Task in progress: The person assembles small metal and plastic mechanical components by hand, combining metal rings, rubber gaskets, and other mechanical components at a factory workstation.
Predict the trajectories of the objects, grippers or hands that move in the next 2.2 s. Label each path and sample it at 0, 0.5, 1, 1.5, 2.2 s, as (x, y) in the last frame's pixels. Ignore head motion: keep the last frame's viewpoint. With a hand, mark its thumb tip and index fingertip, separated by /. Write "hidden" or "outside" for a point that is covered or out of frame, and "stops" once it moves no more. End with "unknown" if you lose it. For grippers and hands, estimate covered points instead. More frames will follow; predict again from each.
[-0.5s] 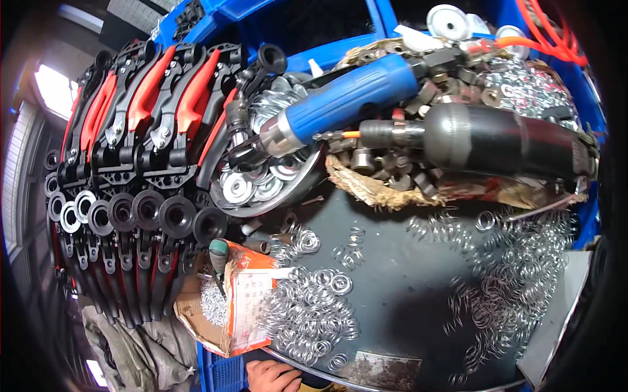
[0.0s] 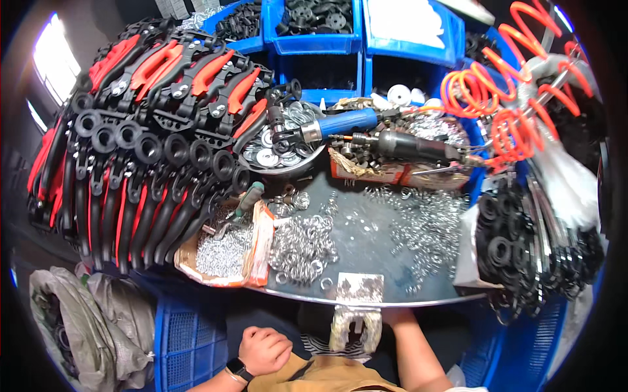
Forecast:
small metal part: hidden hidden (328, 199) (372, 208) (334, 156)
left hand: (291, 348)/(286, 348) (285, 342)/(284, 340) (279, 336)/(279, 334) (324, 269)/(325, 253) (327, 313)/(332, 305)
right hand: (370, 297)/(370, 289) (330, 214)/(327, 193) (329, 204)/(332, 187) (377, 213)/(381, 199) (352, 180)/(349, 164)

